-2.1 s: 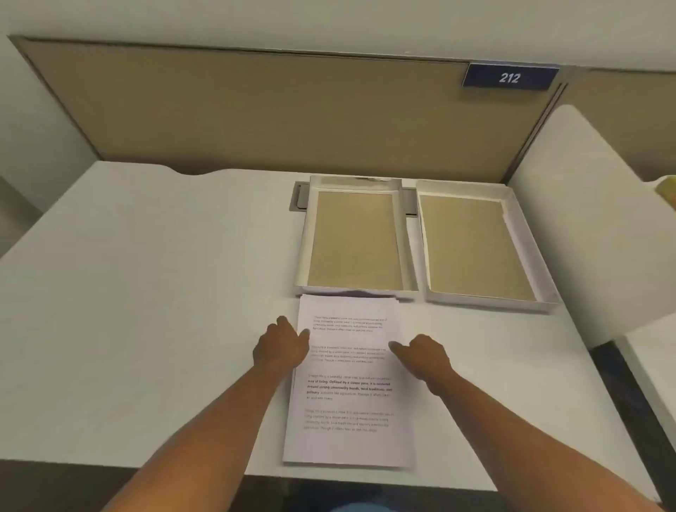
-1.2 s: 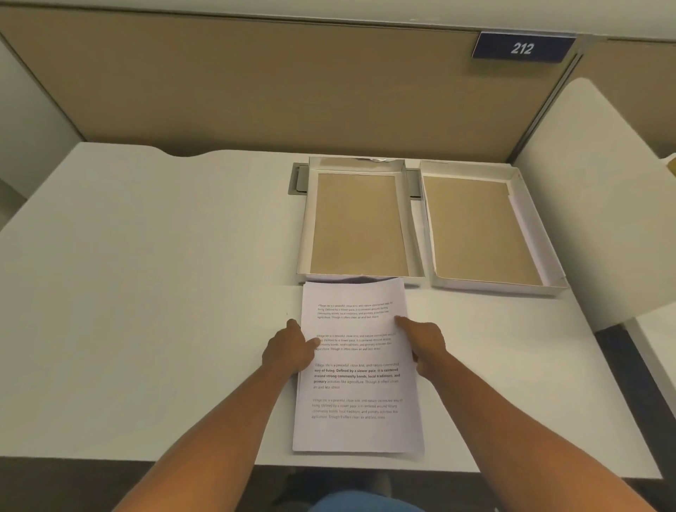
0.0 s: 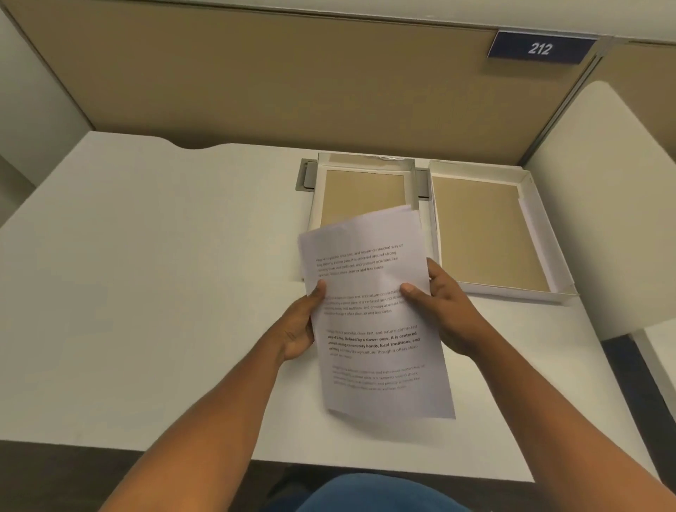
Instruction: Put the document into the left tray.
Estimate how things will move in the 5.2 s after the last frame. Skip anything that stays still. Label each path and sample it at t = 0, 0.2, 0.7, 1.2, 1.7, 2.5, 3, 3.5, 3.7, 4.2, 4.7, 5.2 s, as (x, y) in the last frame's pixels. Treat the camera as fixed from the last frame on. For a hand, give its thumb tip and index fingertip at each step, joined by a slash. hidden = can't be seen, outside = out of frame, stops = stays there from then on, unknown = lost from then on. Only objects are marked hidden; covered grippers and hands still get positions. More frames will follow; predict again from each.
stack of printed white paper: (374, 315) (379, 290) (399, 300) (391, 308) (385, 299) (377, 214) (368, 211) (367, 219) stops
left hand: (327, 281)/(342, 284) (334, 260)/(337, 257) (361, 294)/(354, 287) (352, 315)/(347, 301) (342, 333)/(341, 312) (327, 213)/(338, 223) (324, 212)/(326, 222) (324, 225)/(326, 233) (332, 224)/(327, 230) (334, 230)/(324, 223) (350, 266)/(320, 218) (336, 271)/(322, 231)
right hand: (402, 285)/(399, 264) (419, 269)/(420, 252) (441, 297)/(439, 287) (424, 325)/(429, 307) (420, 332)/(423, 317) (412, 227)/(413, 229) (397, 220)/(403, 225) (398, 230)/(405, 233) (398, 230)/(404, 234) (400, 227)/(407, 229) (399, 271)/(408, 229) (406, 269)/(404, 227)

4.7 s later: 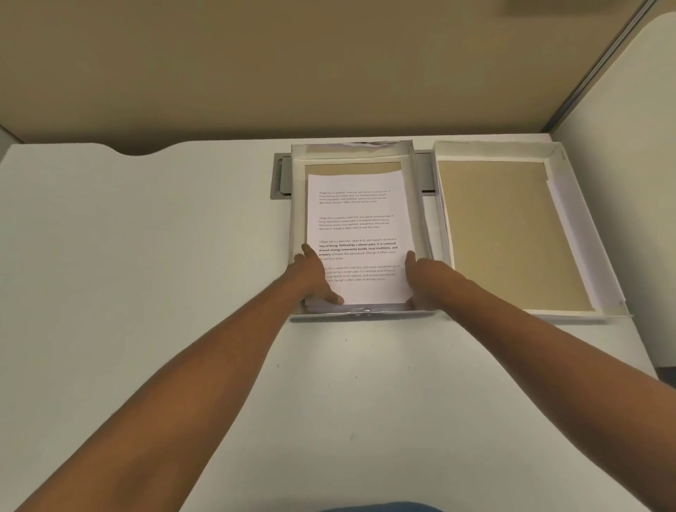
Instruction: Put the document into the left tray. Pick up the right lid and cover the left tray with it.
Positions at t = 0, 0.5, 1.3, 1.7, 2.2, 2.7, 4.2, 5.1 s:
white box lid with floral patches: (520, 226) (520, 226) (520, 226) (520, 226) (520, 226) (520, 226) (523, 168) (386, 187)
left hand: (344, 303)/(303, 241) (329, 310)/(306, 258) (331, 305)/(312, 249) (330, 307)/(315, 248) (333, 201)/(305, 188) (318, 185)/(305, 175) (353, 219)/(341, 195) (276, 214)/(307, 232)
right hand: (405, 303)/(413, 245) (413, 297)/(408, 244) (413, 298)/(406, 246) (418, 295)/(408, 244) (398, 200)/(409, 195) (396, 181)/(397, 181) (518, 177)/(527, 174) (499, 156)/(476, 168)

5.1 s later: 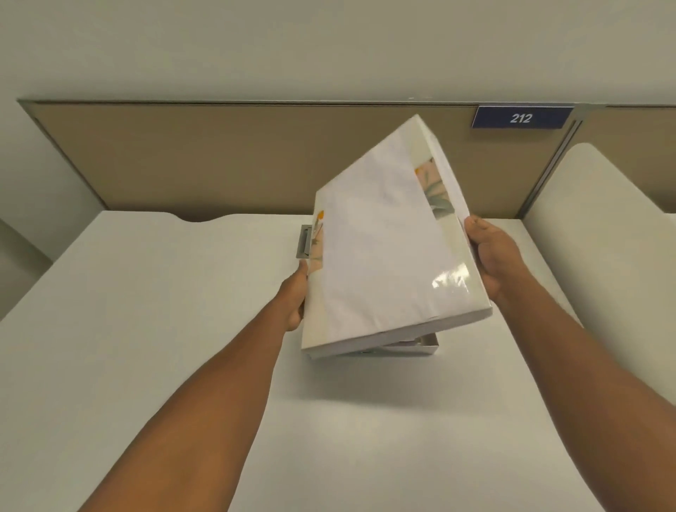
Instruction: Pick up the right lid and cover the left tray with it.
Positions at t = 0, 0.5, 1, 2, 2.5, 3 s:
white box lid with floral patches: (389, 245) (369, 272) (367, 266) (369, 287) (370, 290) (372, 294)
left hand: (307, 258)/(327, 275) (303, 270)/(310, 295) (309, 264)/(312, 286) (322, 305)/(306, 343) (320, 342)/(306, 365) (319, 345)/(307, 351)
right hand: (462, 219)/(447, 226) (425, 263)/(427, 288) (420, 261)/(432, 280) (429, 312)/(436, 342) (432, 340)/(437, 358) (436, 348)/(444, 367)

